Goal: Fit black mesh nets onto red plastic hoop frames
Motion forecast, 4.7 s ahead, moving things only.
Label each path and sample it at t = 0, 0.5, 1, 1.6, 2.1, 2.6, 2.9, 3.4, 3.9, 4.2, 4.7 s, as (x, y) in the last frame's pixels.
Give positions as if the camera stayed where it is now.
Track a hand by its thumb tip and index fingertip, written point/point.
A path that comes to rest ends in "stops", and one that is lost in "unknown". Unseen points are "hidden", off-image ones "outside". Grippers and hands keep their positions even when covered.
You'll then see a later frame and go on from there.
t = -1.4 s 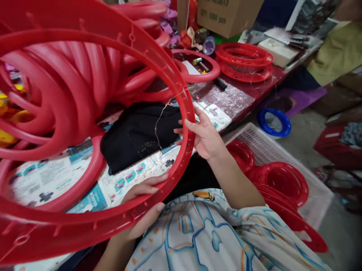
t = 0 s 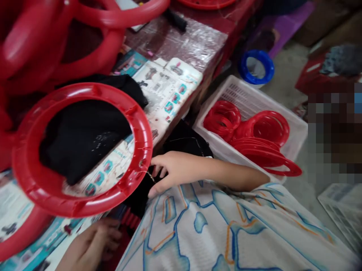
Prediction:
red plastic hoop frame: (83, 149) (77, 136) (86, 134) (81, 135) (78, 134) (78, 134) (77, 134) (76, 136) (60, 136) (63, 138) (63, 139)
right hand: (146, 201)/(140, 175) (162, 155)/(158, 142) (165, 146)/(167, 137) (146, 154)/(149, 154) (143, 143)/(145, 144) (145, 144)/(149, 146) (148, 139)/(149, 142) (147, 134)/(150, 136) (140, 146)/(139, 148) (140, 145)/(142, 147) (134, 137)/(133, 140)

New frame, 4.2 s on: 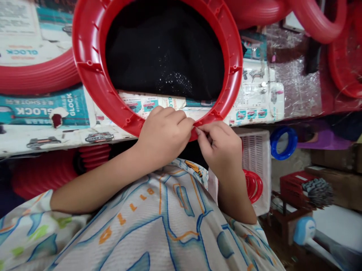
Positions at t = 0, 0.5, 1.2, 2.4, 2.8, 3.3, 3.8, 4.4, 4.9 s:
red plastic hoop frame: (159, 54) (157, 54) (153, 60) (159, 60) (159, 61) (160, 60) (159, 59) stops
left hand: (190, 124)/(187, 125) (190, 122)/(182, 128) (187, 123)/(178, 126) (197, 121)/(188, 128) (188, 124)/(175, 128) (177, 124)/(171, 125) (179, 122)/(171, 126) stops
right hand: (199, 129)/(195, 131) (206, 120)/(200, 119) (205, 124)/(204, 123) (212, 120)/(206, 112) (204, 125)/(201, 121) (191, 127)/(188, 122) (193, 128)/(188, 129) (194, 124)/(198, 127) (206, 126)/(202, 125)

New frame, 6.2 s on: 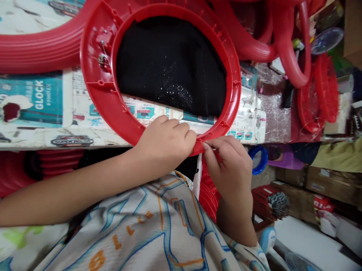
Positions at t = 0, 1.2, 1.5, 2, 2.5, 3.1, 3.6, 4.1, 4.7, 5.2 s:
red plastic hoop frame: (161, 71) (164, 71) (164, 72) (165, 75) (166, 79) (170, 82) (172, 85) (173, 85) (174, 78) (170, 72)
left hand: (188, 136)/(181, 141) (187, 137)/(179, 143) (189, 136)/(178, 143) (187, 141)/(176, 140) (189, 137)/(181, 144) (189, 139)/(182, 144) (189, 137)/(181, 144) (192, 136)/(181, 143) (190, 135)/(177, 142) (186, 137)/(173, 139)
right hand: (206, 144)/(202, 144) (199, 145)/(197, 146) (204, 140)/(201, 143) (197, 146)/(194, 150) (206, 140)/(203, 143) (201, 148)/(196, 151) (206, 141)/(204, 144) (203, 140)/(201, 145) (203, 140)/(200, 144) (201, 140)/(197, 142)

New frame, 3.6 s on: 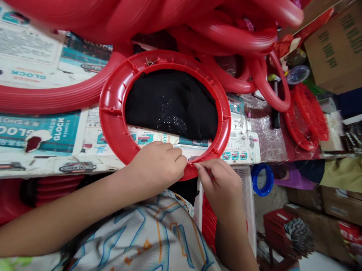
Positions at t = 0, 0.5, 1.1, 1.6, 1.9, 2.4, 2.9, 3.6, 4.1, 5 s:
red plastic hoop frame: (166, 115) (167, 115) (168, 110) (164, 106) (163, 106) (163, 105) (162, 105) (164, 105) (161, 104) (156, 104)
left hand: (182, 159)/(175, 166) (184, 159)/(174, 165) (182, 158)/(171, 165) (180, 159)/(168, 161) (182, 160)/(170, 161) (180, 159)/(169, 160) (180, 159)/(170, 161) (179, 160)/(170, 161) (179, 159)/(171, 160) (177, 159)/(167, 164)
right hand: (198, 162)/(196, 165) (195, 162)/(194, 167) (195, 162)/(193, 166) (193, 162)/(189, 164) (195, 165)/(192, 169) (192, 162)/(192, 170) (193, 162)/(193, 172) (190, 165)/(192, 175) (191, 161)/(189, 167) (189, 162)/(189, 169)

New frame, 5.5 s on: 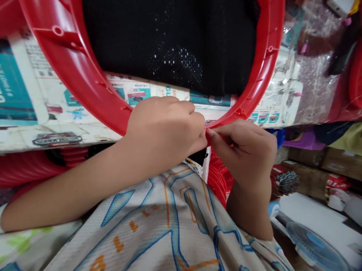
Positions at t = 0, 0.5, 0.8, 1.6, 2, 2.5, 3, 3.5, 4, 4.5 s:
red plastic hoop frame: (158, 32) (161, 30) (151, 28) (149, 24) (153, 27) (153, 22) (153, 19) (154, 20) (158, 16) (162, 23)
left hand: (197, 125)/(182, 131) (196, 125)/(181, 133) (199, 124)/(184, 130) (196, 126)/(188, 135) (196, 128)/(180, 134) (197, 133)/(179, 131) (198, 130)/(181, 136) (191, 136)/(183, 140) (196, 128)/(184, 133) (196, 125)/(183, 131)
right hand: (209, 130)/(207, 137) (222, 128)/(219, 133) (228, 122)/(226, 123) (220, 131)/(217, 135) (228, 122)/(227, 128) (211, 130)/(208, 137) (214, 131)/(213, 138) (213, 131)/(213, 141) (215, 132)/(214, 141) (229, 122)/(225, 125)

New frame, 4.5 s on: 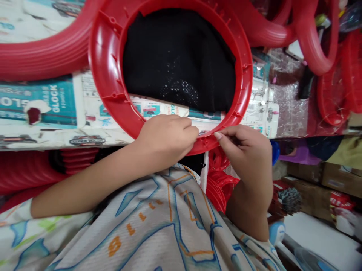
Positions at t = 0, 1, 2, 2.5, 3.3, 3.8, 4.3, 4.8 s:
red plastic hoop frame: (171, 66) (167, 67) (165, 63) (167, 63) (163, 62) stops
left hand: (192, 133)/(182, 138) (193, 134)/(182, 139) (197, 132)/(187, 138) (193, 141)/(180, 139) (198, 132)/(188, 137) stops
right hand: (218, 132)/(215, 134) (216, 131)/(214, 134) (215, 135)/(211, 138) (207, 138)/(204, 142) (217, 133)/(214, 137) (215, 133)/(213, 139) (212, 134)/(211, 139) (214, 135)/(215, 142)

